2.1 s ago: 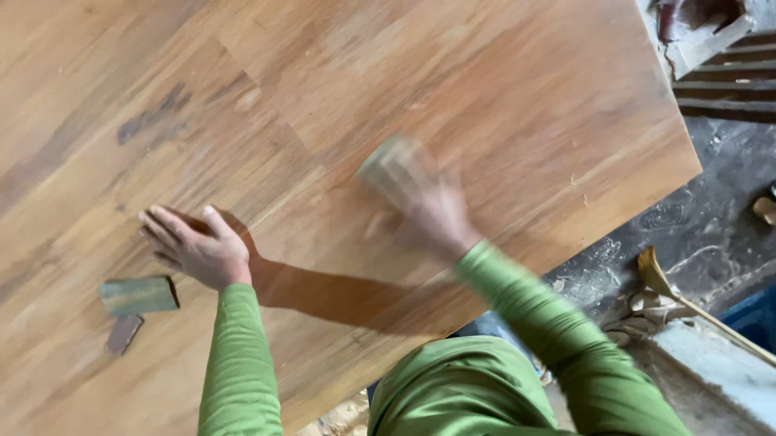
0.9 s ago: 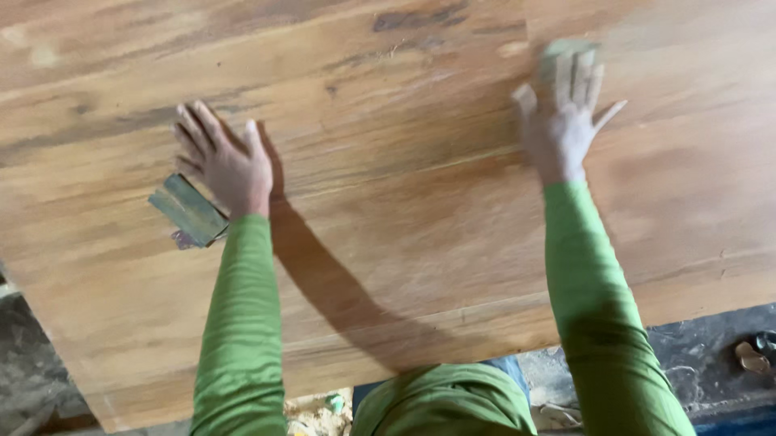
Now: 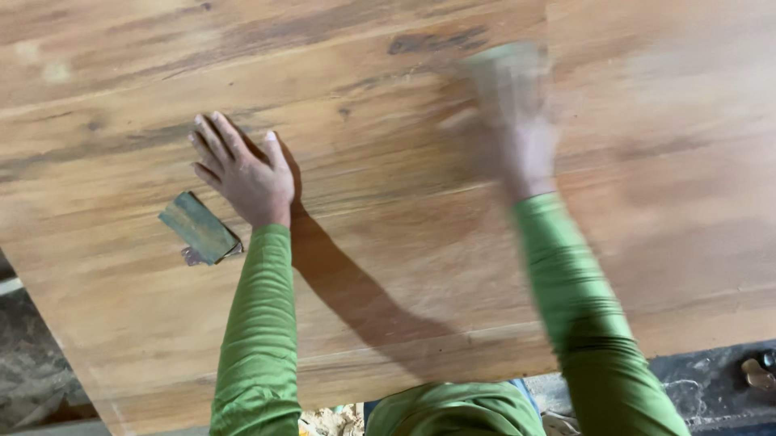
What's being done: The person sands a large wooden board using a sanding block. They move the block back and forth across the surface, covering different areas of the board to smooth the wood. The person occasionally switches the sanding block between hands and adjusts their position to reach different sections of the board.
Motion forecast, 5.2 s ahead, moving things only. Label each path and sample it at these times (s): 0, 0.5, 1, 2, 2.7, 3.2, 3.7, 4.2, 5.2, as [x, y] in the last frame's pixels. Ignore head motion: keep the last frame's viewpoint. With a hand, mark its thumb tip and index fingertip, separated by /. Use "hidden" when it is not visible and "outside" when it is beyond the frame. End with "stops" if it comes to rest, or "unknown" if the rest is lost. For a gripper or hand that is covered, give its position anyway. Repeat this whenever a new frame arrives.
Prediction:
green sanding block: [504, 70] [488, 16] outside outside outside [489, 26] [522, 71] [568, 125] [582, 307]
left hand: [271, 134]/[212, 114] [271, 125]/[213, 104] [272, 123]/[217, 101] [273, 118]/[217, 92] [263, 122]/[205, 98] [266, 123]/[210, 98] [268, 130]/[211, 104] [265, 132]/[211, 109] [395, 294]/[376, 257]
right hand: [458, 128]/[492, 69] [434, 77]/[474, 10] [403, 68]/outside [240, 52]/outside [419, 48]/outside [444, 79]/[480, 14] [490, 118]/[512, 79] [527, 169]/[568, 122] [523, 327]/[569, 297]

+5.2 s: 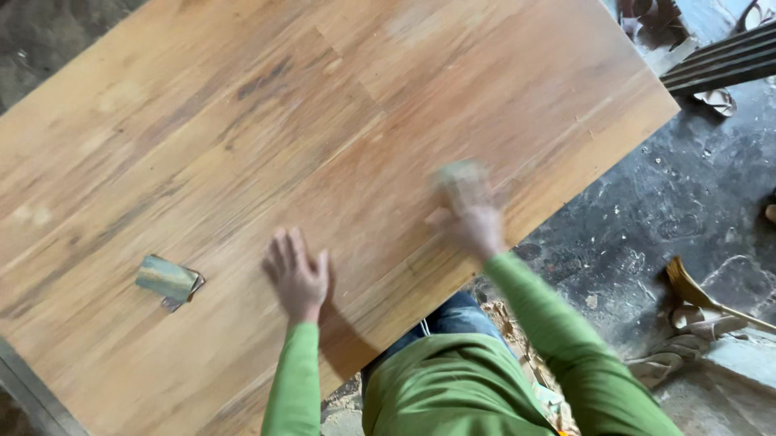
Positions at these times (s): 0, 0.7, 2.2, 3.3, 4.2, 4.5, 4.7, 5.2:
green sanding block: [458, 180] [525, 203] [547, 229] [490, 201] [371, 255] [424, 215] [375, 262] [394, 250]
left hand: [324, 253]/[292, 230] [411, 288]/[386, 255] [494, 251]/[473, 220] [422, 258]/[386, 251] [268, 326]/[228, 339] [275, 327]/[234, 336] [275, 324]/[235, 334] [284, 315]/[244, 321]
right hand: [429, 222]/[446, 179] [479, 231]/[519, 198] [536, 257]/[556, 221] [499, 232]/[495, 189] [387, 293]/[376, 259] [406, 260]/[412, 217] [365, 300]/[371, 260] [383, 295]/[389, 254]

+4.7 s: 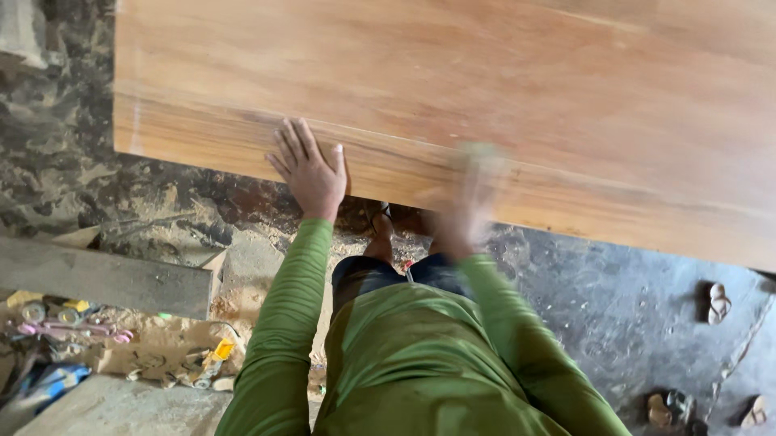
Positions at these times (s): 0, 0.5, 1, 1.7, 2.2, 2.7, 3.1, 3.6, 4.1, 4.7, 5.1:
green sanding block: [480, 162] [511, 165] [569, 156] [390, 156] [388, 154] [393, 143] [523, 147] [522, 105] [447, 121] [319, 85] [311, 103]
left hand: [335, 141]/[295, 117] [351, 140]/[312, 112] [318, 135]/[273, 109] [325, 136]/[289, 100] [345, 154]/[315, 111] [327, 141]/[292, 102] [337, 121]/[295, 86] [233, 138]/[190, 123] [225, 127]/[235, 134] [234, 127]/[237, 130] [224, 138]/[228, 138]
right hand: [436, 189]/[479, 158] [459, 195]/[502, 165] [496, 172]/[555, 154] [376, 204]/[406, 162] [386, 197]/[405, 152] [387, 187]/[406, 146] [471, 162]/[507, 143] [468, 125]/[501, 109] [382, 137]/[429, 117] [304, 128]/[315, 91] [299, 154]/[316, 118]

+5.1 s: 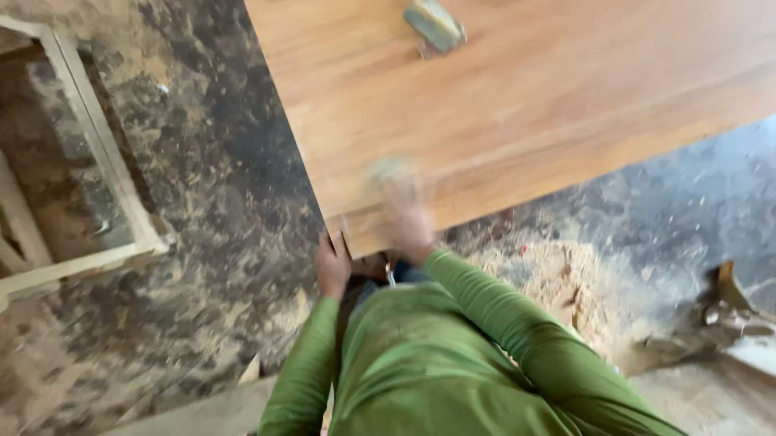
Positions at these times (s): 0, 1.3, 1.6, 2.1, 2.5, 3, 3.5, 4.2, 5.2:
green sanding block: [390, 173] [358, 232] [352, 241] [300, 328] [247, 346] [263, 330] [256, 343] [255, 338] [246, 344]
left hand: [337, 236]/[335, 234] [318, 234]/[328, 237] [311, 242]/[322, 251] [279, 286]/[279, 292] [240, 302]/[236, 318] [230, 301]/[215, 319] [230, 299]/[212, 312] [220, 302]/[212, 308] [222, 298]/[204, 307]
right hand: [398, 219]/[401, 183] [308, 270]/[351, 232] [303, 274]/[344, 244] [248, 339]/[305, 315] [184, 340]/[251, 335] [198, 320]/[259, 329] [199, 319]/[261, 336] [213, 328]/[256, 336] [184, 322]/[242, 337]

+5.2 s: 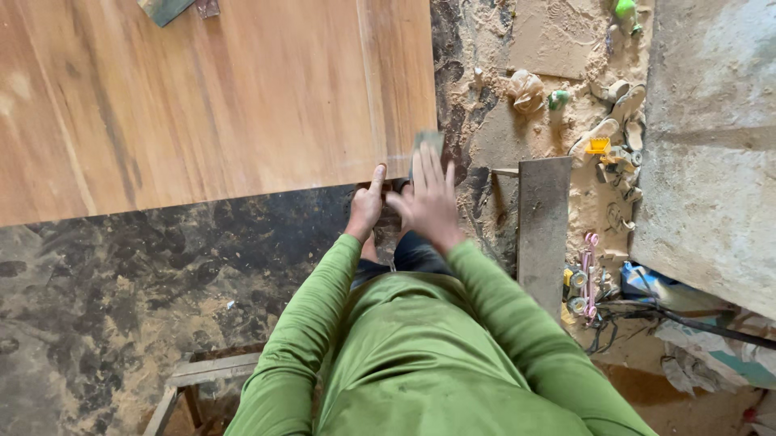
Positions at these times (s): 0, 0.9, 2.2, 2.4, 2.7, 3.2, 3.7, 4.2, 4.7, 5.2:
left hand: [380, 168]/[388, 195] [381, 166]/[387, 190] [386, 165]/[393, 191] [390, 165]/[399, 183] [391, 160]/[398, 187] [388, 160]/[400, 175] [394, 156]/[402, 178] [395, 154]/[406, 174] [399, 152]/[408, 172] [398, 146]/[410, 165]
right hand: [388, 197]/[420, 151] [391, 189]/[428, 135] [397, 193]/[430, 140] [401, 196]/[431, 145] [407, 204]/[424, 161] [422, 179]/[423, 148] [415, 172]/[423, 140] [414, 176]/[419, 143] [412, 166]/[413, 135] [413, 167]/[412, 136]

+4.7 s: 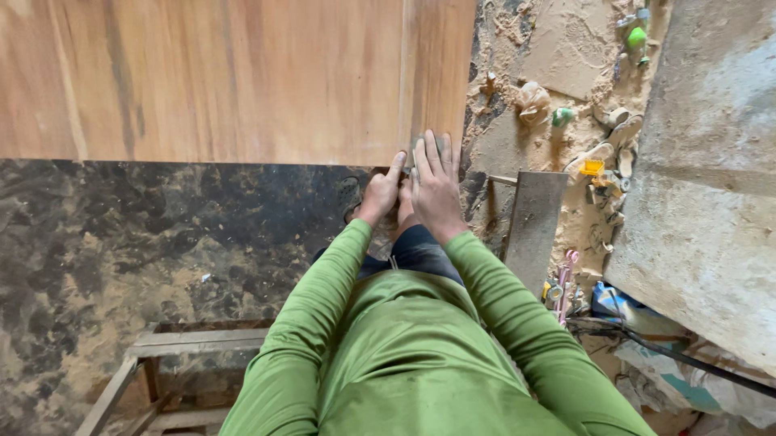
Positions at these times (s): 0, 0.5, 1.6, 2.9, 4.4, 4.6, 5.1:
green sanding block: [429, 148] [428, 154] [429, 165] [436, 136] [398, 139] [393, 117] [391, 97]
left hand: [400, 157]/[402, 179] [401, 151]/[406, 173] [403, 150]/[404, 175] [388, 151]/[394, 171] [364, 130]/[372, 148] [368, 136]/[374, 160] [363, 112]/[366, 140]
right hand: [412, 174]/[421, 145] [413, 176]/[419, 146] [410, 185]/[424, 152] [420, 157]/[433, 124] [384, 163]/[393, 123] [380, 147]/[390, 108] [369, 119]/[387, 76]

